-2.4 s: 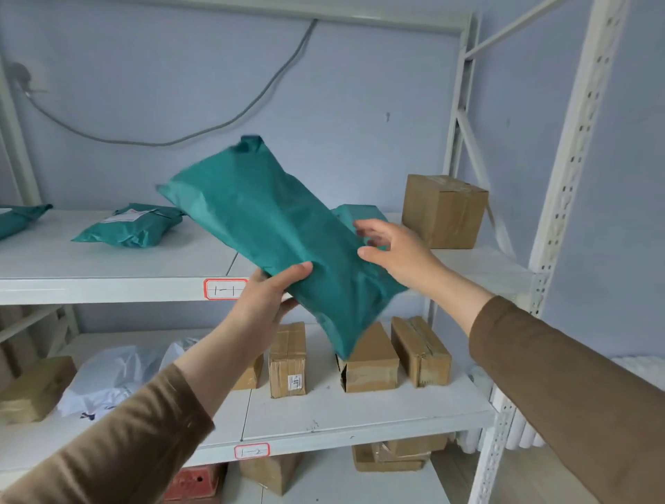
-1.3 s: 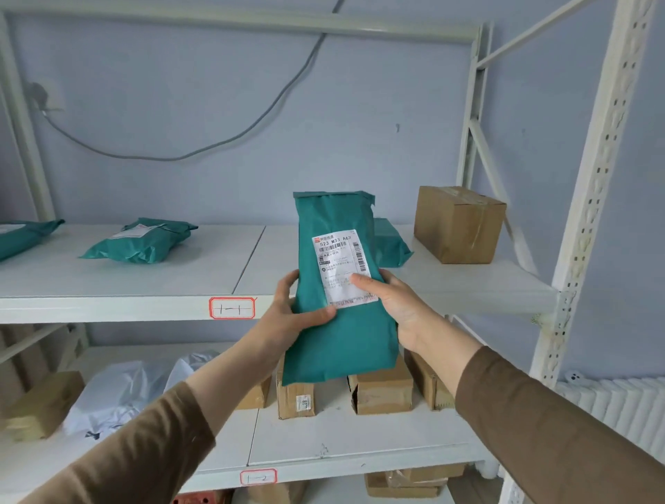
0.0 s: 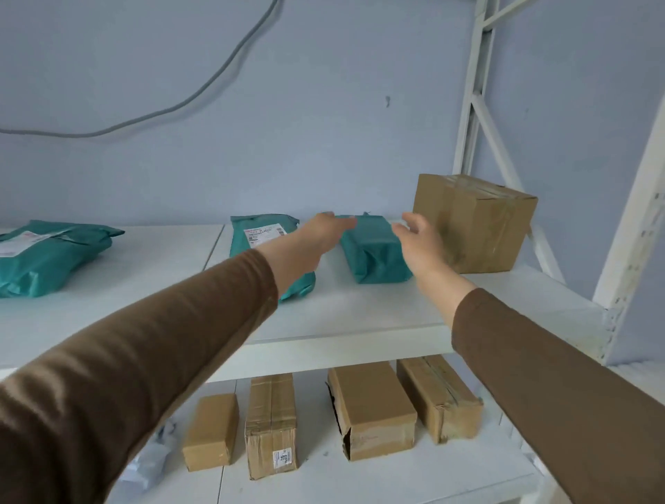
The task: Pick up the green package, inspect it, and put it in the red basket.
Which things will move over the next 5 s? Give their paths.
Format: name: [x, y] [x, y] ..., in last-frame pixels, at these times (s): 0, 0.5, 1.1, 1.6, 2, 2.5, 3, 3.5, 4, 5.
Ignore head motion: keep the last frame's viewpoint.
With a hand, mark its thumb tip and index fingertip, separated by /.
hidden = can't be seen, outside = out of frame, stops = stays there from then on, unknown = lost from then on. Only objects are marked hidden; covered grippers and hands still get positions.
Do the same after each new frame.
narrow green package with handwritten label: [374, 249] [386, 215] [475, 227] outside outside [584, 332] outside outside outside outside
left hand: [354, 219]/[333, 227] [391, 241]/[371, 232] [513, 345]/[441, 289] [507, 382]/[561, 349] [480, 358]/[483, 281] [503, 400]/[463, 352] [626, 475]/[558, 401] outside outside outside
right hand: [395, 222]/[400, 215] [406, 235]/[410, 233] [555, 304]/[537, 278] [636, 388]/[567, 398] [592, 427]/[539, 323] [595, 317]/[632, 235] outside/[619, 414] outside outside outside

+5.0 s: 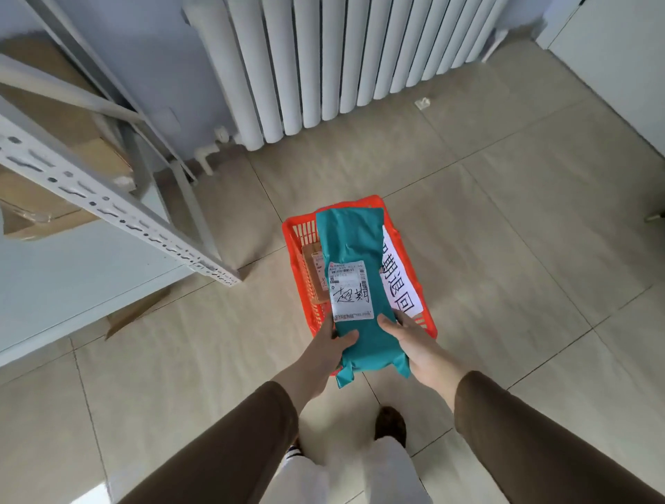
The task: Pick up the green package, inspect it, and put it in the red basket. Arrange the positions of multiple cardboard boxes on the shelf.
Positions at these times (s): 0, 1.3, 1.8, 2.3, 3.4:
narrow green package with handwritten label: [359, 291] hidden hidden [337, 313] hidden

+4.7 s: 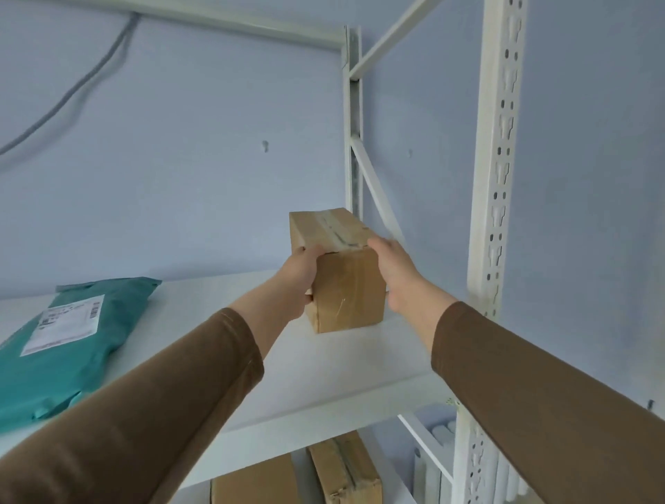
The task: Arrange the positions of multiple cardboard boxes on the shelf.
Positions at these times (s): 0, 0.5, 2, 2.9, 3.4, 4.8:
large cardboard box: [338, 270] [323, 248] [431, 454] [366, 295] [342, 288] [347, 328]
left hand: [325, 249]/[325, 252] [266, 271]/[299, 269] outside/[311, 421] [356, 290]/[332, 273] [325, 278]/[308, 265] [338, 479]/[310, 477]
right hand: [367, 238]/[367, 241] [347, 316]/[346, 265] outside/[606, 252] [426, 264]/[418, 293] [377, 267]/[389, 288] [362, 465]/[379, 454]

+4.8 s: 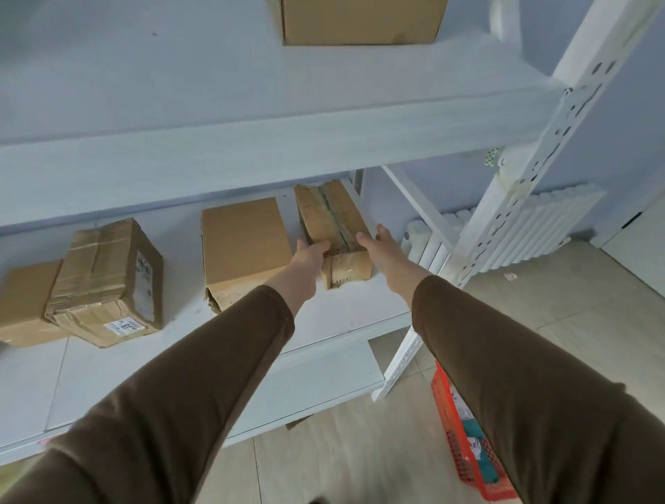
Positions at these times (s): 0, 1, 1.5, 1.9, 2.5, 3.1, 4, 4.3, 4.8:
narrow worn cardboard box: [334, 231] [408, 339] [426, 354] [407, 332] [402, 324] [357, 230] stops
medium cardboard box with torn corner: [246, 249] [246, 249] [246, 249] [246, 249] [246, 249] [246, 249] [245, 256] [248, 263] [283, 338]
left hand: [332, 240]/[303, 239] [466, 436]/[401, 359] [398, 403]/[424, 375] [403, 393]/[390, 355] [407, 353]/[402, 341] [366, 249]/[354, 240] [226, 264]/[223, 273] [223, 303]/[224, 291] [242, 374]/[265, 361]
right hand: [359, 231]/[377, 225] [491, 392]/[444, 372] outside/[471, 464] [522, 412]/[520, 371] [436, 344]/[428, 348] [386, 246]/[380, 244] [271, 262]/[278, 260] [283, 279]/[293, 268] [314, 413]/[335, 342]

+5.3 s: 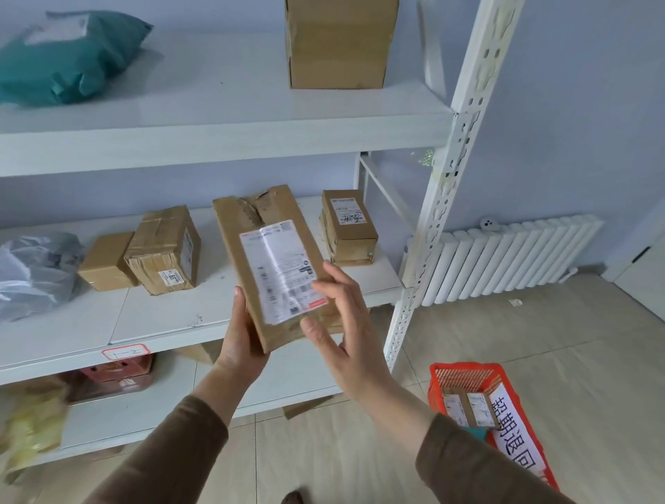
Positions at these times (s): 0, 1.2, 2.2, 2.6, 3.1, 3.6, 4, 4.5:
medium cardboard box with torn corner: [275, 266] [274, 234] [261, 225] stops
taped cardboard box with small sticker: [163, 249] [163, 249] [163, 249] [163, 249] [166, 248] [139, 243] [139, 280] [150, 298]
left hand: [248, 288]/[278, 280] [247, 247]/[250, 244] [237, 223]/[225, 229] [156, 232]/[142, 219] [143, 238]/[149, 249] [104, 254]/[145, 260] [92, 294]/[143, 294] [107, 299]/[125, 280]
right hand: [302, 316]/[312, 283] [290, 216]/[298, 220] [255, 222]/[268, 204] [187, 229]/[194, 213] [162, 235]/[187, 243] [102, 271]/[131, 244] [95, 344]/[129, 297] [179, 305]/[226, 289]

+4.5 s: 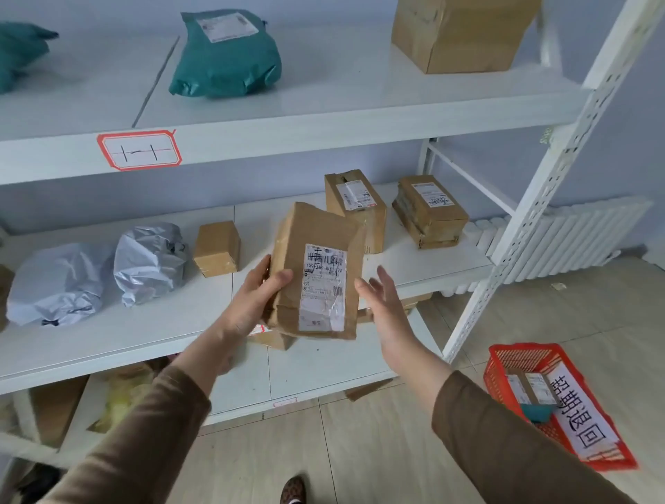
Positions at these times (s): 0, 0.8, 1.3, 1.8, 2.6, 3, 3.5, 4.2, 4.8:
taped cardboard box with small sticker: [318, 271] [313, 257] [285, 251] [278, 225] [269, 225] stops
small cardboard box: [217, 247] [217, 247] [217, 247] [217, 247] [215, 244] [210, 228] [235, 262] [211, 304] [213, 298]
left hand: [293, 271]/[292, 256] [266, 256]/[299, 263] [261, 261]/[269, 266] [266, 236]/[271, 232] [205, 247]/[203, 253] [199, 243]/[201, 241] [227, 284]/[224, 257] [158, 274]/[218, 292] [162, 294]/[210, 288]
right hand: [352, 276]/[371, 264] [338, 249]/[340, 262] [306, 239]/[301, 252] [299, 236]/[300, 235] [220, 243]/[234, 243] [221, 231]/[231, 231] [275, 263]/[253, 274] [251, 330]/[221, 302] [233, 309]/[252, 267]

